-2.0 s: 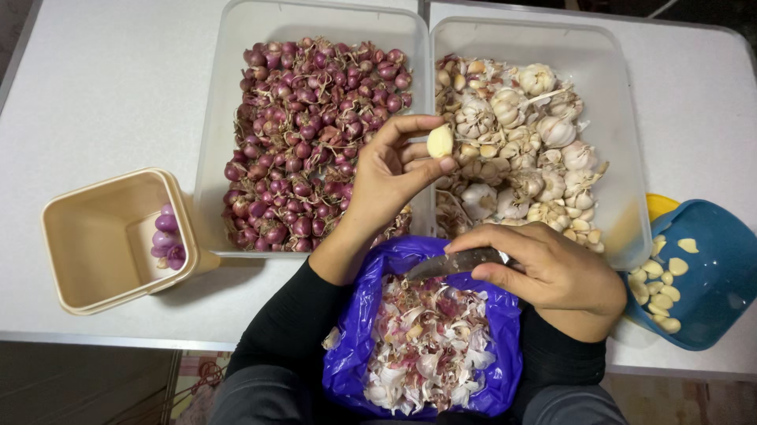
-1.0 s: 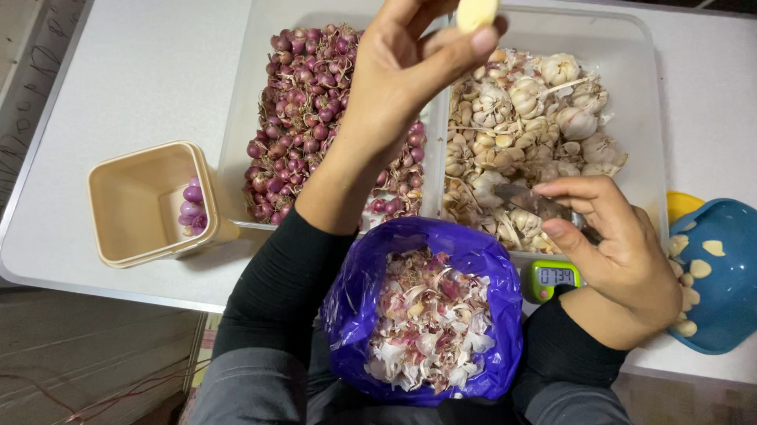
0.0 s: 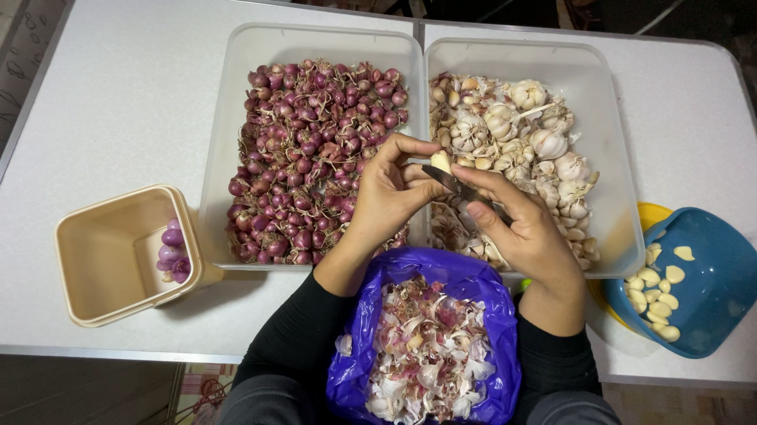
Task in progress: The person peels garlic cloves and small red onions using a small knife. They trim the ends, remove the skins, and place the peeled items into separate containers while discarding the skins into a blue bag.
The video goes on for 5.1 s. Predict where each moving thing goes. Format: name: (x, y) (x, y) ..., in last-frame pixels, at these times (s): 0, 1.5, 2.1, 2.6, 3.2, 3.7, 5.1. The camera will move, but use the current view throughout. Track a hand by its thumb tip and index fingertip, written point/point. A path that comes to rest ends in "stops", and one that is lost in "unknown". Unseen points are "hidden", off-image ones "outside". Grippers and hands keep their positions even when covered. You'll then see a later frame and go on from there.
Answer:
small knife: (464, 191) (455, 264) (469, 174) (521, 156) (447, 267) (458, 177) (467, 167)
left hand: (444, 182)/(433, 150) (448, 184)/(446, 151) (450, 190)/(447, 160) (433, 166)/(426, 141) (442, 174)/(430, 145) (452, 190)/(435, 159) (452, 185)/(449, 156)
right hand: (465, 209)/(458, 170) (466, 275)/(446, 229) (480, 195)/(469, 165) (530, 178)/(525, 145) (458, 276)/(434, 242) (473, 201)/(462, 167) (480, 191)/(473, 158)

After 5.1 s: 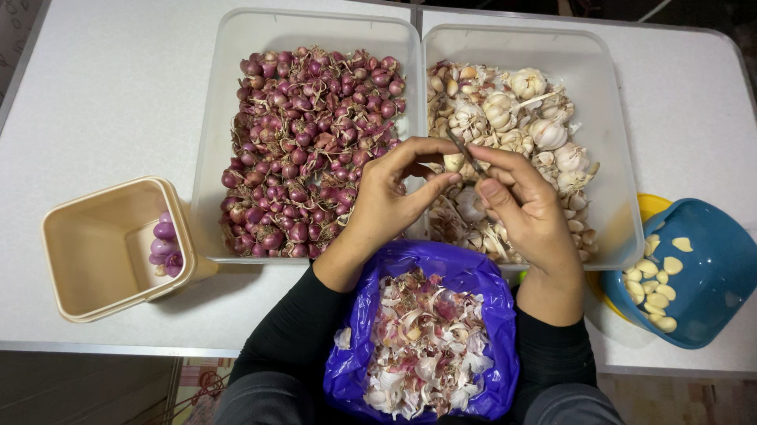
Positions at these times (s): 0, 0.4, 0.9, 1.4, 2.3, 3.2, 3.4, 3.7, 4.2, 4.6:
small knife: (470, 159) (478, 164) (500, 139) (511, 183) (473, 165) (537, 143) (516, 176) (467, 212) (465, 207) (450, 277)
peeled garlic clove: (453, 162) (448, 155) (449, 153) (422, 133) (447, 161) (440, 152) (438, 144) (449, 153) (451, 162) (446, 154)
left hand: (453, 178)/(451, 148) (445, 172)/(444, 139) (446, 171)/(441, 139) (416, 143)/(416, 112) (441, 173)/(444, 144) (436, 162)/(442, 132) (434, 162)/(438, 126) (440, 169)/(450, 131) (445, 173)/(461, 144) (440, 166)/(452, 131)
right hand: (482, 185)/(475, 151) (488, 193)/(488, 147) (507, 168)/(505, 135) (513, 204)/(500, 161) (486, 190)/(473, 152) (542, 168)/(543, 129) (538, 198)/(518, 156) (478, 234)/(460, 197) (487, 226)/(467, 197) (458, 288)/(429, 255)

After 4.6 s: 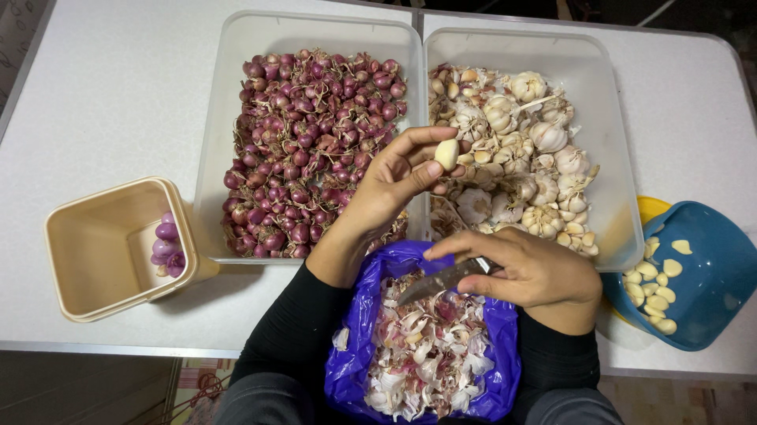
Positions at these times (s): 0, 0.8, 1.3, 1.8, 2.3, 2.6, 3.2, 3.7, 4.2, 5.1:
small knife: (450, 277) (466, 186) (476, 212) (464, 191) (462, 189) (467, 184) (468, 174) (483, 174) (476, 183) (479, 180)
peeled garlic clove: (446, 155) (452, 159) (451, 158) (450, 165) (453, 166) (452, 168) stops
left hand: (440, 167)/(451, 132) (447, 181)/(455, 141) (449, 180)/(453, 135) (449, 188)/(452, 144) (449, 191)/(457, 148) (453, 193)/(458, 149) stops
right hand: (458, 289)/(429, 255) (474, 206)/(469, 162) (493, 238)/(468, 203) (474, 210)/(470, 166) (477, 209)/(472, 168) (481, 206)/(473, 169) (483, 200)/(474, 166) (492, 197)/(483, 163) (485, 204)/(476, 171) (496, 197)/(479, 175)

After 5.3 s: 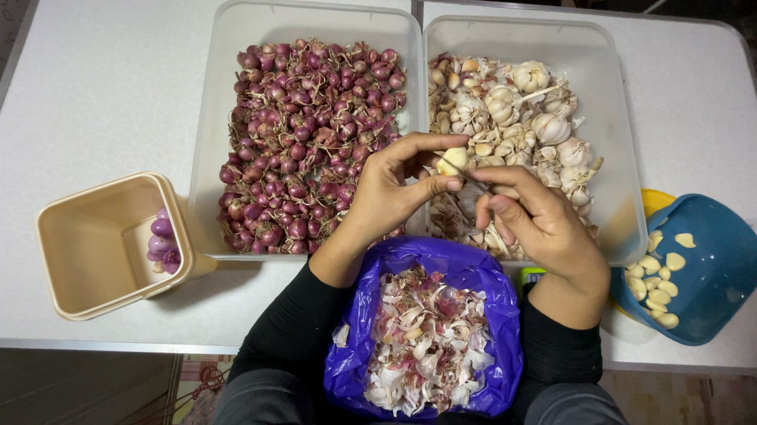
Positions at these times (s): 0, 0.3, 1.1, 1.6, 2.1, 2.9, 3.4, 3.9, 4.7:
small knife: (470, 178) (474, 178) (480, 167) (673, 168) outside (567, 163) (630, 144) (641, 151) (648, 178)
peeled garlic clove: (453, 162) (458, 167) (453, 170) (624, 164) (678, 267) hidden hidden hidden hidden
left hand: (457, 185)/(460, 140) (463, 191)/(467, 145) (466, 189)/(460, 152) (445, 165)/(446, 151) (400, 136)/(396, 114) (457, 188)/(450, 175) (414, 166)/(412, 152) (340, 121)/(336, 103) (326, 134)/(336, 113)
right hand: (493, 202)/(474, 175) (490, 200)/(482, 154) (492, 193)/(483, 156) (624, 171)/(630, 159) (737, 278)/(739, 279) (528, 155)/(538, 165) (606, 134)/(589, 112) (652, 140)/(648, 95) (702, 183)/(698, 136)

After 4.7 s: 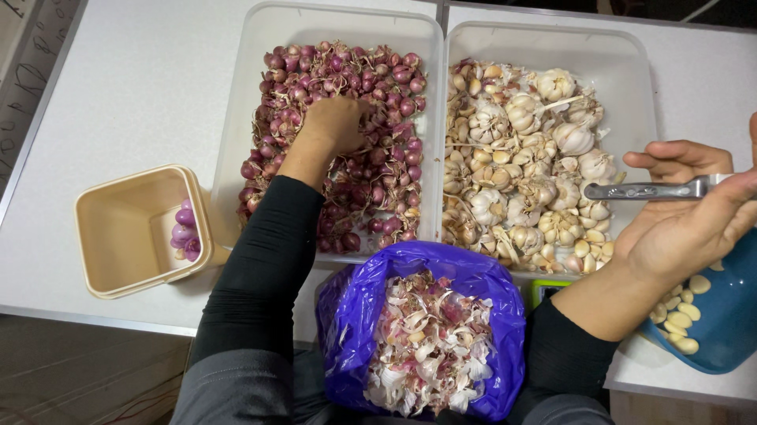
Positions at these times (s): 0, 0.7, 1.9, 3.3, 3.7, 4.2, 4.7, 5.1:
small knife: (680, 189) (673, 198) (695, 201) (487, 161) (507, 191) (486, 226) (489, 151) (502, 205)
small red onion: hidden (375, 103) (397, 46) (455, 158) (457, 146) (465, 150) (466, 152) (462, 141)
left hand: (352, 132)/(362, 112) (370, 119)/(377, 95) (397, 62)/(403, 44) (464, 165)/(470, 144) (462, 164)/(464, 132) (459, 165)/(463, 126) (460, 166)/(470, 133) (451, 151)/(460, 117)
right hand: (739, 196)/(738, 147) (739, 203)/(709, 168) outside/(736, 130) (493, 177)/(490, 140) (514, 210)/(501, 174) (469, 240)/(452, 193) (503, 175)/(496, 140) (514, 222)/(493, 186)

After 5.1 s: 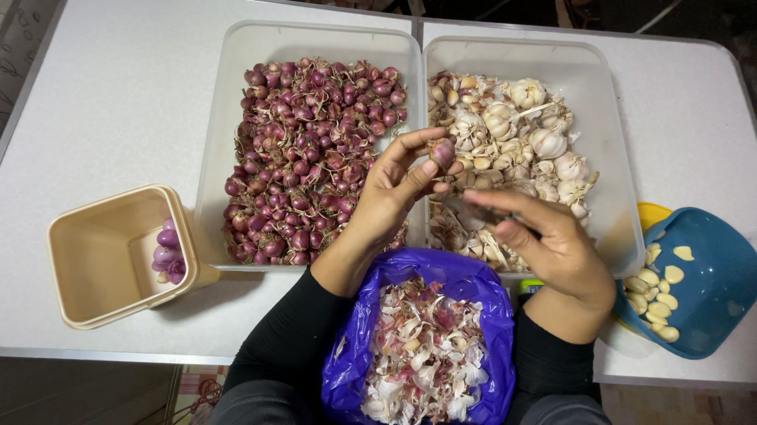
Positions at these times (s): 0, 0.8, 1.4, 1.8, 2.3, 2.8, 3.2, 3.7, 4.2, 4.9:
small knife: (485, 213) (460, 186) (467, 163) (477, 225) (458, 185) (455, 178) (455, 162) (532, 147) (474, 233) (462, 181)
small red onion: (442, 153) (443, 162) (448, 171) (445, 156) (449, 162) (447, 161) (447, 173) stops
left hand: (433, 164)/(439, 131) (440, 183)/(439, 149) (447, 185)/(446, 155) (438, 169)/(442, 137) (441, 179)/(441, 147) (440, 180)/(441, 151) (444, 178)/(445, 160) (447, 186)/(450, 153) (445, 180)/(452, 150) (451, 188)/(456, 150)
right hand: (497, 229)/(476, 195) (468, 202)/(464, 161) (480, 180)/(478, 151) (489, 243)/(461, 216) (468, 202)/(471, 155) (465, 194)/(463, 163) (468, 182)/(468, 155) (535, 167)/(533, 140) (475, 251)/(458, 208) (469, 200)/(466, 161)

